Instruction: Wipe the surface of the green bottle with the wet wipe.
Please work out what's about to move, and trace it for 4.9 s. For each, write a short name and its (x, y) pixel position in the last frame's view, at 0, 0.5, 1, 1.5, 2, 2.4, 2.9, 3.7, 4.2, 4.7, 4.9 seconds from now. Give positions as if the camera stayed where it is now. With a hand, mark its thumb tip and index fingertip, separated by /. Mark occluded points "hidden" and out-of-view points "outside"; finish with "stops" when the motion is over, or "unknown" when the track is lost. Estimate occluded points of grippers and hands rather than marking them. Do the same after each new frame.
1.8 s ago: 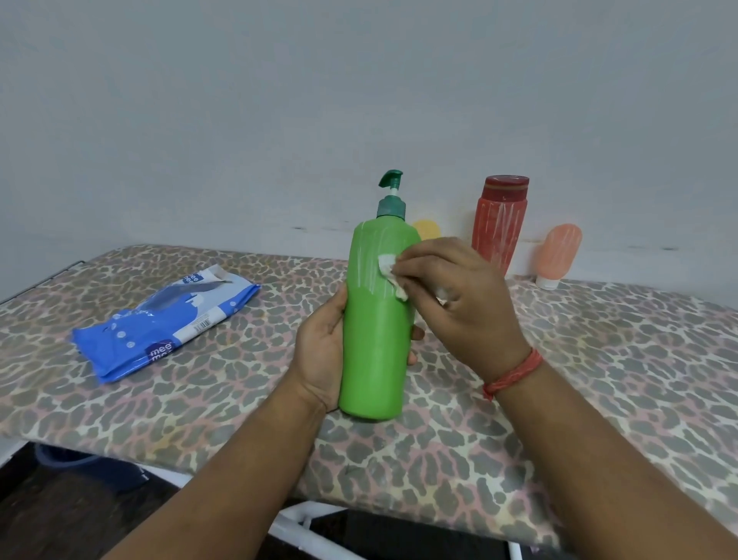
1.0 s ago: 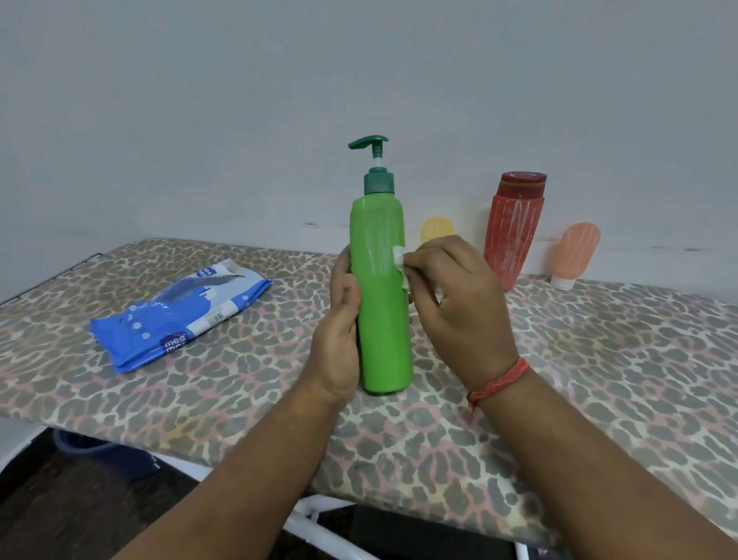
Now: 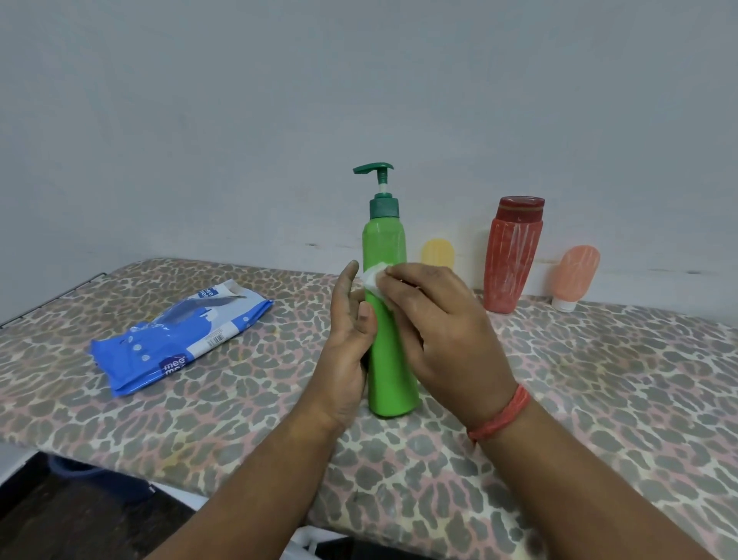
green pump bottle: (386, 309) (402, 311) (399, 312) (390, 310) (388, 320) (396, 327) stops
white wet wipe: (374, 277) (396, 232) (410, 239) (408, 286) (403, 269) (416, 242) (428, 246) (381, 230) (377, 229) (413, 203) (407, 203)
left hand: (373, 308)/(360, 267) (405, 312)/(370, 263) (393, 310)/(363, 267) (388, 305)/(361, 269) (357, 300)/(392, 293) (396, 315)/(401, 287) (426, 335)/(396, 288) stops
right hand: (396, 292)/(390, 274) (419, 247)/(416, 213) (426, 250)/(420, 231) (422, 282)/(417, 278) (425, 270)/(420, 258) (435, 242)/(429, 237) (446, 244)/(436, 234) (406, 236)/(391, 222) (407, 234)/(388, 224) (430, 222)/(421, 216) (429, 198)/(418, 189)

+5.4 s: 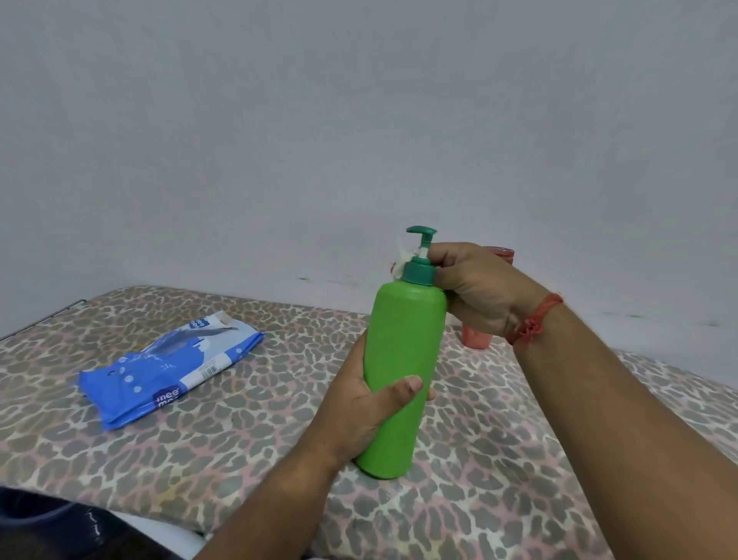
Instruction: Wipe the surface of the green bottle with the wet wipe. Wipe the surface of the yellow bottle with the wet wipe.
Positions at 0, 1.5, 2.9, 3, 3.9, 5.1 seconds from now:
green pump bottle: (401, 365) (374, 354) (369, 352) (375, 351) (374, 303) (367, 266)
white wet wipe: (401, 262) (399, 375) (400, 434) (402, 461) (430, 399) (508, 363)
left hand: (424, 380)/(402, 327) (359, 332)/(370, 317) (338, 337)/(373, 343) (338, 336)/(370, 343) (376, 325)/(361, 297) (386, 321)/(378, 307)
right hand: (409, 281)/(396, 270) (407, 377)/(407, 380) (411, 431)/(407, 437) (410, 452)/(406, 462) (437, 396)/(436, 394) (507, 356)/(518, 348)

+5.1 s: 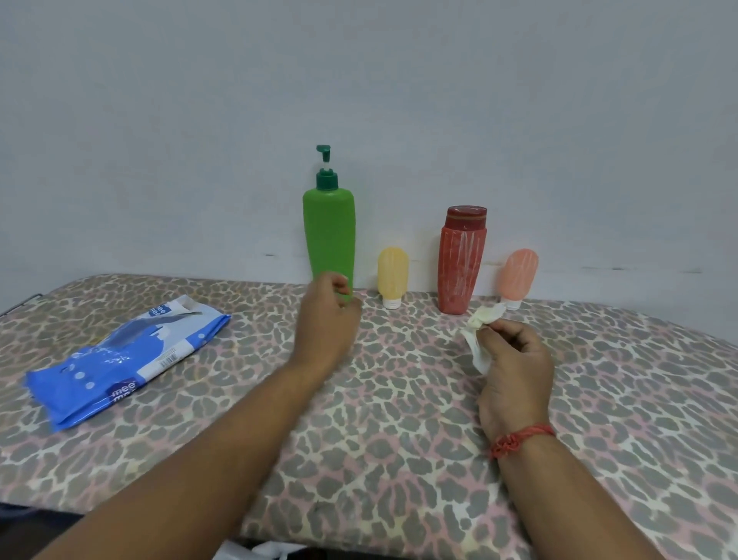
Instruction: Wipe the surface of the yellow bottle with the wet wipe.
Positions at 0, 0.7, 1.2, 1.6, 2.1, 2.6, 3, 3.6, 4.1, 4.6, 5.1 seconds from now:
white wet wipe: (479, 330) (493, 332) (430, 337) (432, 331) (428, 318) (423, 326) (406, 343) (416, 345) (411, 329) (412, 337) (424, 340)
small yellow bottle: (393, 276) (393, 275) (394, 344) (401, 344) (407, 351) (406, 350) (403, 347) (406, 347) (409, 357) (417, 366) (422, 369)
left hand: (353, 294)/(345, 280) (403, 302)/(382, 294) (399, 382)/(392, 354) (405, 384)/(381, 363) (406, 387)/(393, 367) (408, 387)/(390, 369) (408, 385)/(390, 369) (408, 388)/(388, 368) (414, 394)/(392, 371) (417, 395)/(395, 376) (416, 394)/(391, 380)
right hand: (479, 323)/(488, 314) (491, 330)/(501, 320) (441, 340)/(434, 332) (448, 334)/(440, 329) (440, 332)/(433, 324) (434, 337)/(428, 332) (422, 353)/(414, 350) (430, 354)/(425, 351) (430, 351)/(417, 331) (428, 362)/(420, 347) (438, 359)/(432, 346)

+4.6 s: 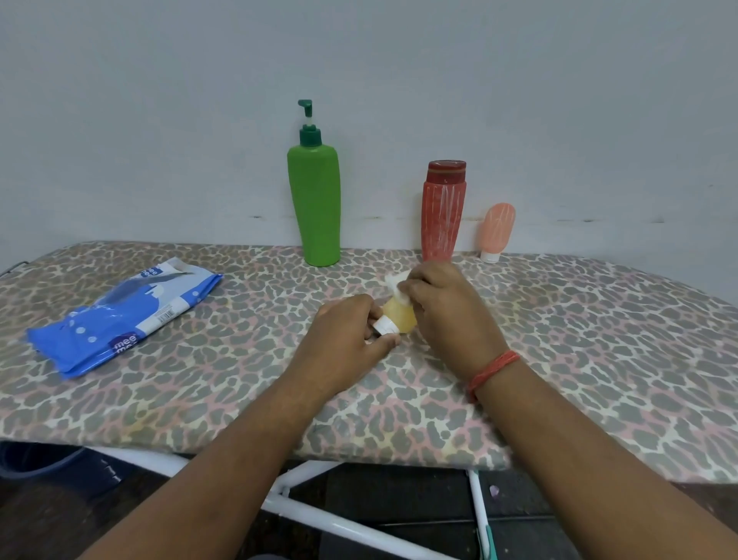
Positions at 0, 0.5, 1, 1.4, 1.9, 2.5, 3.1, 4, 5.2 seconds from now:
white wet wipe: (397, 284) (408, 287) (400, 295) (384, 314) (413, 283) (415, 281) (415, 281) (420, 282) (410, 292)
small yellow bottle: (401, 308) (406, 311) (403, 308) (410, 294) (411, 312) (413, 312) (411, 311) (398, 299) (394, 283)
left hand: (402, 336)/(382, 320) (401, 335)/(378, 324) (400, 333)/(376, 326) (401, 332)/(375, 325) (405, 336)/(379, 322) (404, 337)/(379, 324) (401, 335)/(378, 324) (391, 325)/(371, 323) (384, 312)/(371, 318)
right hand: (411, 307)/(404, 293) (421, 303)/(416, 292) (416, 311)/(413, 309) (402, 328)/(404, 327) (429, 306)/(419, 287) (432, 307)/(420, 286) (431, 305)/(423, 290) (426, 293)/(422, 292) (415, 287)/(414, 282)

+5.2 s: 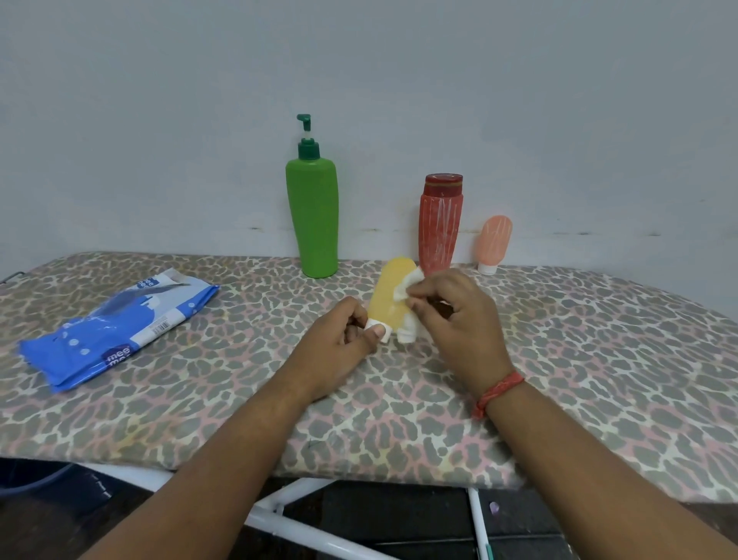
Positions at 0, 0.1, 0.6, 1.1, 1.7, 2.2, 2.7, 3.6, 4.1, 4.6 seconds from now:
white wet wipe: (407, 305) (392, 332) (392, 318) (383, 352) (379, 299) (411, 290) (389, 329) (427, 291) (428, 291) (397, 302)
small yellow bottle: (391, 296) (386, 288) (388, 280) (388, 280) (386, 291) (396, 307) (391, 298) (396, 305) (397, 296) (385, 288)
left hand: (380, 325)/(367, 330) (374, 319)/(364, 327) (375, 315)/(385, 317) (364, 308)/(377, 335) (362, 309)/(375, 338) (374, 321)/(373, 350) (371, 318)/(374, 343) (367, 319)/(373, 351) (366, 304)/(375, 323) (365, 300)/(374, 324)
right hand: (412, 300)/(411, 295) (397, 319)/(394, 313) (400, 306)/(397, 301) (383, 323)/(376, 312) (402, 308)/(389, 289) (422, 289)/(414, 274) (395, 316)/(392, 312) (436, 281)/(430, 271) (436, 277)/(434, 274) (407, 298)/(406, 297)

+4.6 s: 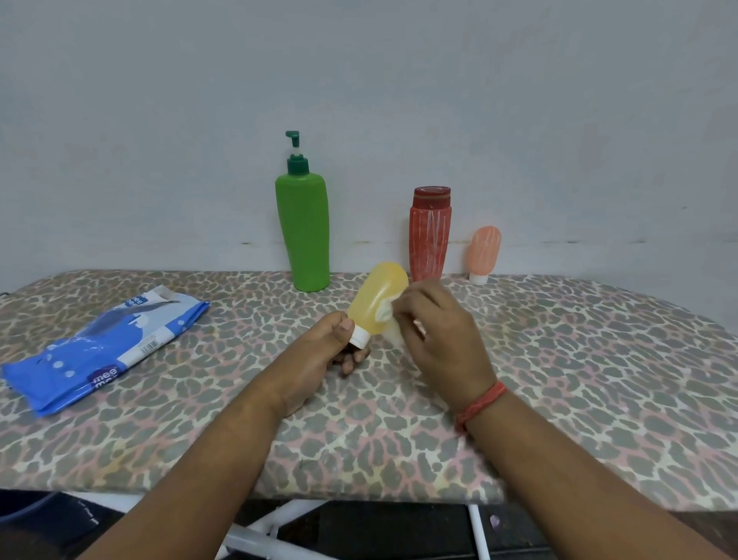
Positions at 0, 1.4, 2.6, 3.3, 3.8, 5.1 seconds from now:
white wet wipe: (389, 315) (386, 330) (419, 322) (398, 277) (413, 297) (410, 308)
small yellow bottle: (376, 301) (384, 309) (385, 309) (400, 309) (382, 289) (357, 267)
left hand: (356, 314)/(365, 338) (346, 330)/(351, 315) (348, 333)/(348, 318) (361, 316)/(377, 329) (354, 311)/(362, 325) (358, 299)/(348, 299)
right hand: (398, 311)/(397, 310) (400, 323)/(391, 319) (423, 303)/(427, 299) (421, 291)/(422, 279) (422, 294)/(424, 287) (421, 299)/(424, 301)

